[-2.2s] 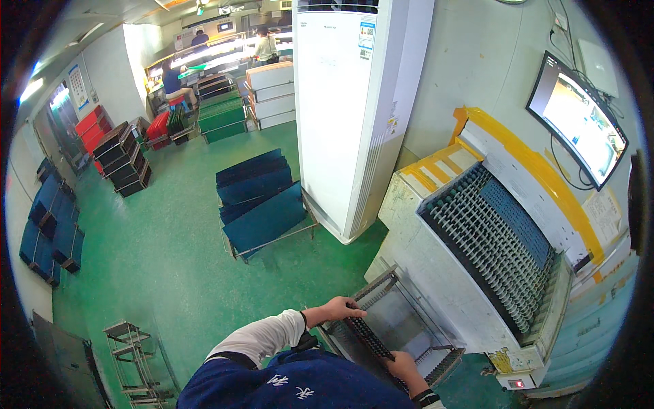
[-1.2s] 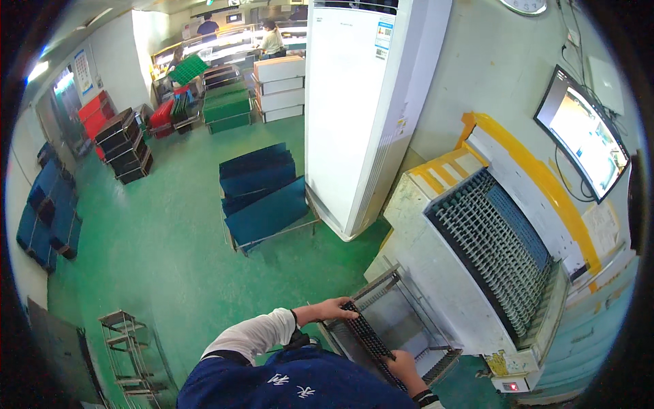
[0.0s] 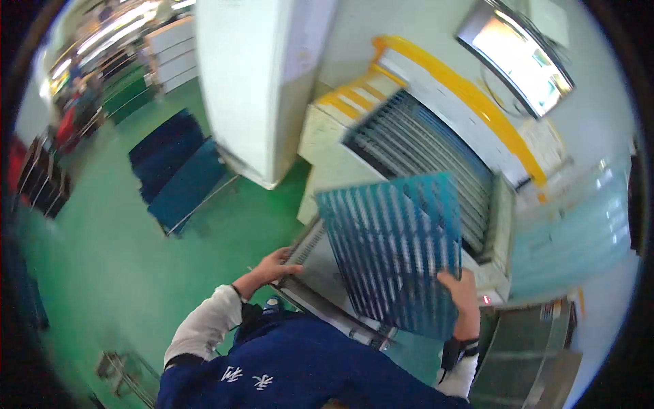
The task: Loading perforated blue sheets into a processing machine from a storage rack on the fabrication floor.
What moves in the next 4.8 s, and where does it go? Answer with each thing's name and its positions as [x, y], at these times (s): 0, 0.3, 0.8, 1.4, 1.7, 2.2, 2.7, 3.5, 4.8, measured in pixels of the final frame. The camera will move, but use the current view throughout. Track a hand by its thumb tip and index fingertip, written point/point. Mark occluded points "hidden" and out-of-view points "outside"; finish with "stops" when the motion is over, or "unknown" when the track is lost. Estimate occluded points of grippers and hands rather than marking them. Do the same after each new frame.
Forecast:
blue perforated sheet: [393, 251] [459, 212] [454, 195] [451, 165] stops
left hand: [302, 270]/[288, 251] [300, 270]/[291, 262] [295, 269]/[289, 266] [291, 265]/[287, 263] [289, 266]/[287, 262] [296, 263]/[290, 260] [301, 266]/[295, 265] [302, 272]/[296, 269] [302, 271]/[300, 268]
right hand: [441, 275]/[442, 273] [481, 259]/[478, 253] [445, 229]/[443, 226] [435, 209]/[425, 209] [437, 207]/[428, 208] [347, 286]/[342, 288] [337, 310]/[336, 304] stops

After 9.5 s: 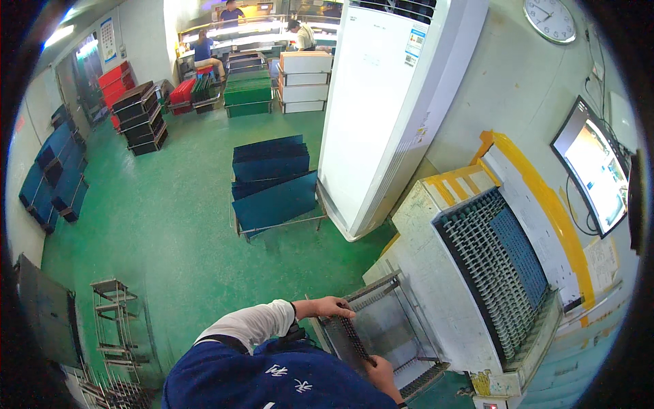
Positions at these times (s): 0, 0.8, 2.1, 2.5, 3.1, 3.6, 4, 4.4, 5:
blue perforated sheet: [353, 335] [352, 336] [353, 336] [354, 335] [357, 334] [363, 333] [406, 344] [479, 326] [501, 293]
left hand: [353, 316]/[350, 315] [352, 316]/[350, 314] [353, 316]/[350, 314] [353, 316]/[350, 314] [354, 314]/[349, 306] [340, 319]/[342, 303] [345, 314]/[345, 298] [346, 308]/[344, 295] [342, 306]/[341, 306]
right hand: [362, 360]/[367, 358] [363, 360]/[366, 359] [363, 361]/[367, 360] [362, 360]/[367, 358] [368, 360]/[373, 356] [370, 361]/[374, 362] [417, 369]/[422, 369] [496, 364]/[495, 361] [495, 327]/[495, 325]

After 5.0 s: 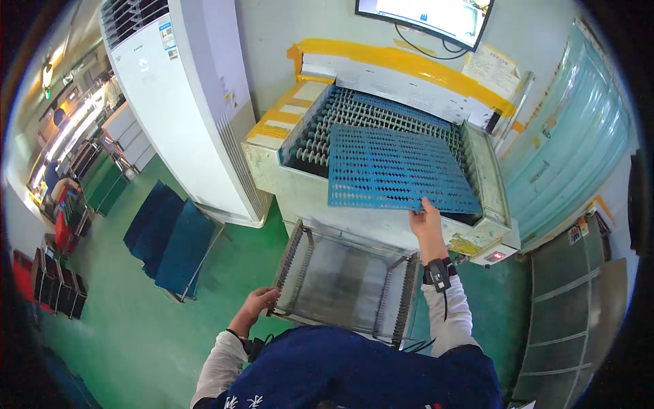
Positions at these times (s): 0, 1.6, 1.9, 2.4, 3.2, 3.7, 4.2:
blue perforated sheet: [396, 169] [390, 138] [392, 138] [396, 138] [399, 122] stops
right hand: [423, 198]/[422, 195] [380, 177]/[383, 163] [381, 178]/[385, 164] [381, 181]/[383, 167] [347, 242]/[349, 222] [340, 331]/[337, 323] [344, 328]/[337, 322]

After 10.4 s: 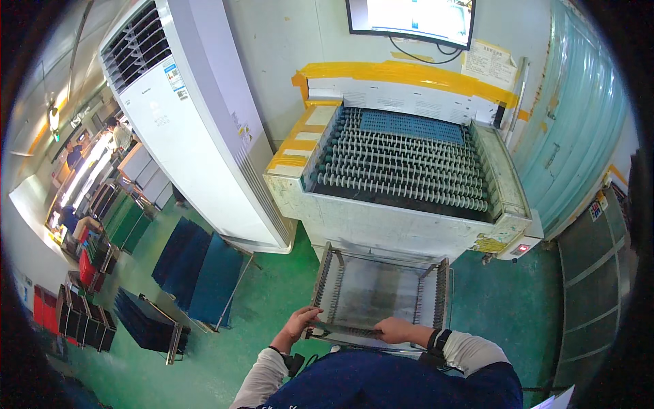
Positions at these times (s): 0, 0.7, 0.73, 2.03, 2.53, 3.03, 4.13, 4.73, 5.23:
blue perforated sheet: [360, 331] [358, 332] [358, 332] [373, 301] [421, 187] [405, 174] hidden [402, 156] [395, 160]
left hand: [315, 311]/[322, 312] [315, 312]/[321, 311] [315, 312]/[320, 312] [311, 323]/[311, 322] [306, 327]/[307, 326] [302, 333]/[304, 332] stops
right hand: [379, 338]/[378, 335] [378, 336]/[378, 333] [377, 336]/[378, 332] [434, 303]/[436, 295] [472, 217]/[469, 207] [429, 194]/[428, 194] unknown

